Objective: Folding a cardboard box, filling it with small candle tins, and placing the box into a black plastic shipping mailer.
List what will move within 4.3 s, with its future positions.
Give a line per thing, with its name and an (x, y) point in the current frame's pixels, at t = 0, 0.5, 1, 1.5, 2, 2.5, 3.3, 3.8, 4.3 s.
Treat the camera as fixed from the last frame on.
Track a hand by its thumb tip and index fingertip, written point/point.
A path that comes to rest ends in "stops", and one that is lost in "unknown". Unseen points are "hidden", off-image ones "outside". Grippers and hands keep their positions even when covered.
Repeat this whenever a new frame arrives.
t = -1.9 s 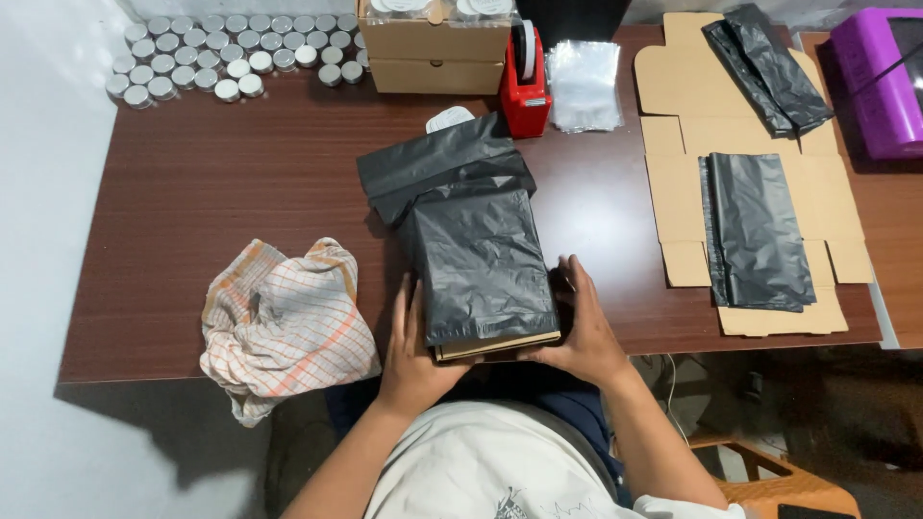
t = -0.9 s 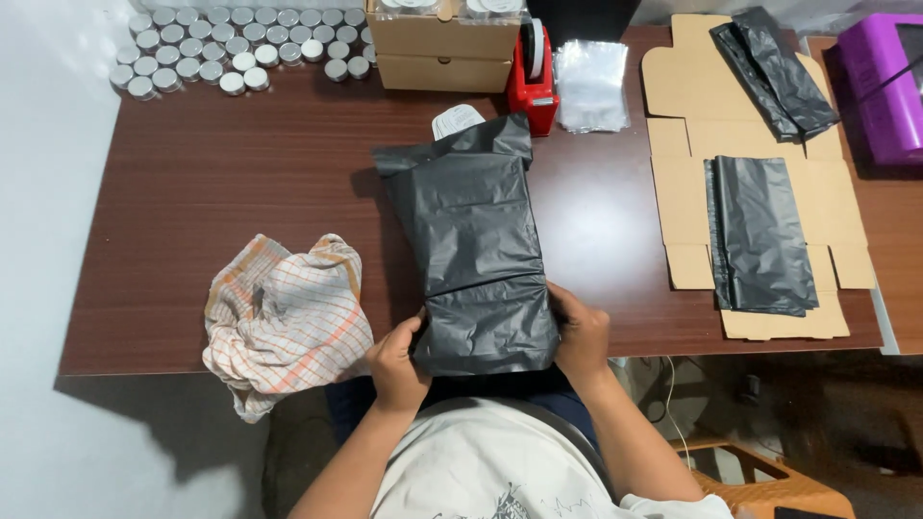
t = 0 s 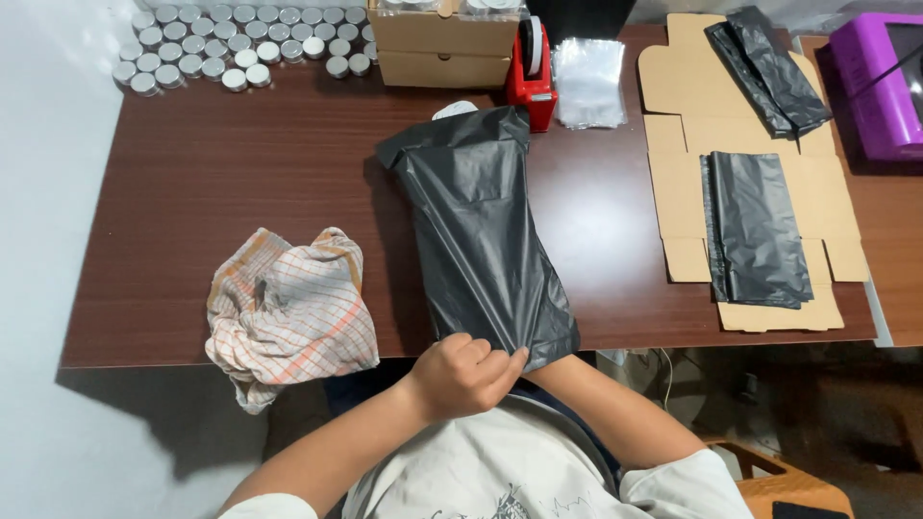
black plastic shipping mailer: (479, 238) (482, 241) (479, 244) (474, 243) (472, 243) (474, 246) (471, 250) (497, 263) (493, 212)
left hand: (519, 351)/(521, 355) (526, 355)/(514, 369) (414, 337)/(429, 334) (429, 330)/(392, 289) (408, 321)/(391, 283) (394, 336)/(426, 318) (405, 340)/(414, 335) (369, 244)/(366, 235) (363, 141)/(372, 124)
right hand: (502, 366)/(499, 352) (518, 353)/(515, 340) (543, 350)/(539, 334) (572, 295)/(584, 271) (552, 312)/(552, 276) (582, 315)/(553, 283) (553, 311)/(540, 309) (620, 254)/(627, 236) (628, 149)/(632, 156)

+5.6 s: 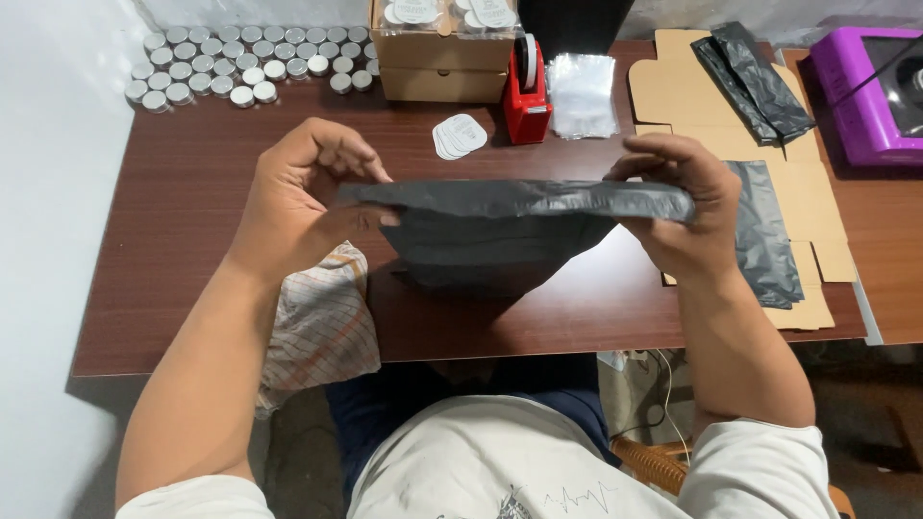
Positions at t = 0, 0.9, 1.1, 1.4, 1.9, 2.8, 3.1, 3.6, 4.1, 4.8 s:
black plastic shipping mailer: (498, 231) (495, 260) (495, 264) (496, 266) (491, 251) (486, 235) stops
left hand: (391, 207)/(366, 175) (420, 233)/(403, 244) (395, 231)/(392, 238) (304, 286)/(345, 287) (400, 293)/(378, 307) (461, 265)/(468, 232) (442, 249)/(468, 231) (450, 256)/(467, 233) (451, 256)/(467, 236) (458, 260)/(466, 235)
right hand: (598, 207)/(627, 147) (580, 231)/(585, 239) (574, 251)/(583, 248) (681, 255)/(673, 210) (577, 291)/(614, 227) (560, 274)/(580, 246) (561, 285)/(574, 250) (557, 93)/(557, 97) (545, 91)/(540, 100) (540, 142)/(538, 148)

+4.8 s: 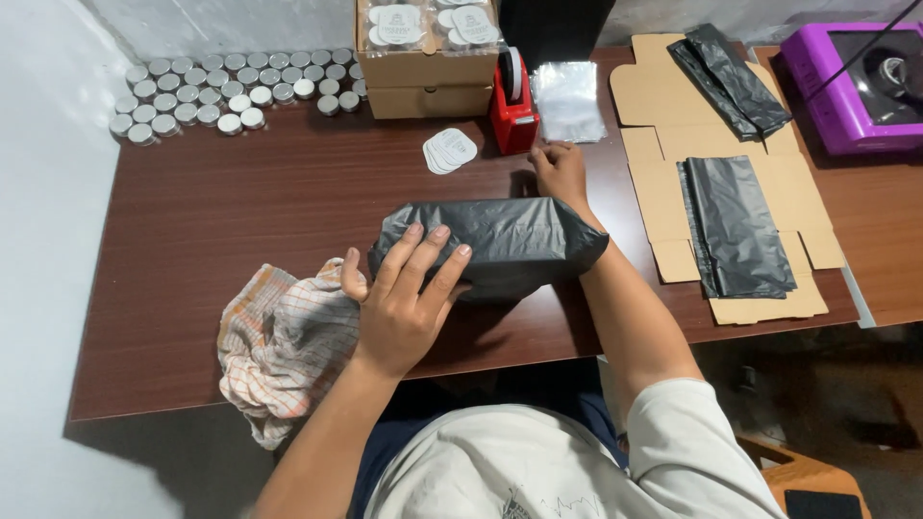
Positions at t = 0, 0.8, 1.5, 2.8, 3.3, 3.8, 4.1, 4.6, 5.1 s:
black plastic shipping mailer: (487, 248) (490, 243) (488, 240) (502, 265) (505, 274) (500, 274) stops
left hand: (464, 275)/(471, 250) (438, 267)/(481, 245) (437, 266)/(481, 245) (433, 302)/(417, 255) (463, 323)/(429, 273) (500, 271)/(492, 225) (509, 272)/(467, 219) (437, 370)/(416, 311) (455, 356)/(424, 329)
right hand: (530, 150)/(529, 156) (477, 291)/(471, 306) (476, 279)/(472, 301) (541, 299)/(549, 272) (524, 329)/(523, 305) (498, 268)/(491, 225) (520, 250)/(538, 205) (552, 340)/(576, 256) (562, 324)/(586, 248)

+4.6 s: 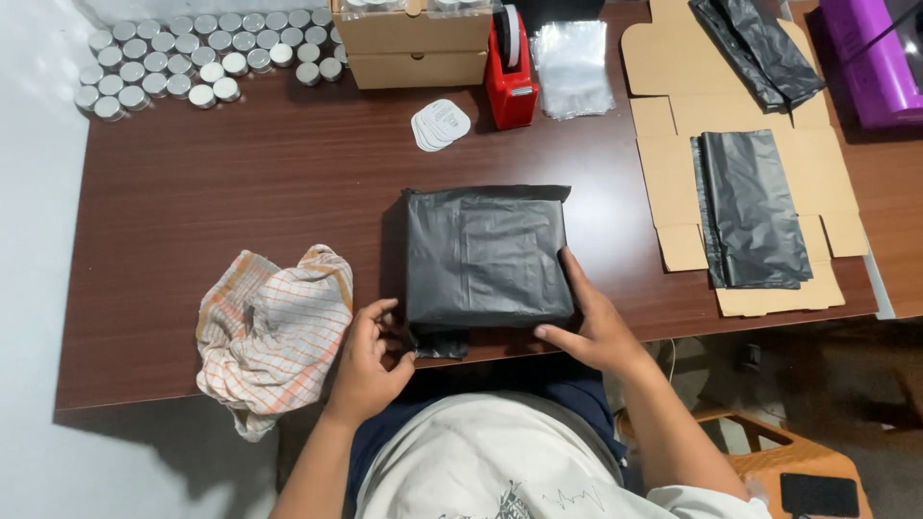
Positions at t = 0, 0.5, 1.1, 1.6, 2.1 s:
left hand: (419, 359)/(397, 298) (437, 345)/(405, 317) (426, 201)/(414, 192) (436, 251)/(390, 205) (481, 273)/(459, 220)
right hand: (538, 332)/(567, 243) (549, 315)/(579, 233) (567, 193)/(549, 189) (544, 246)/(555, 189) (509, 278)/(515, 225)

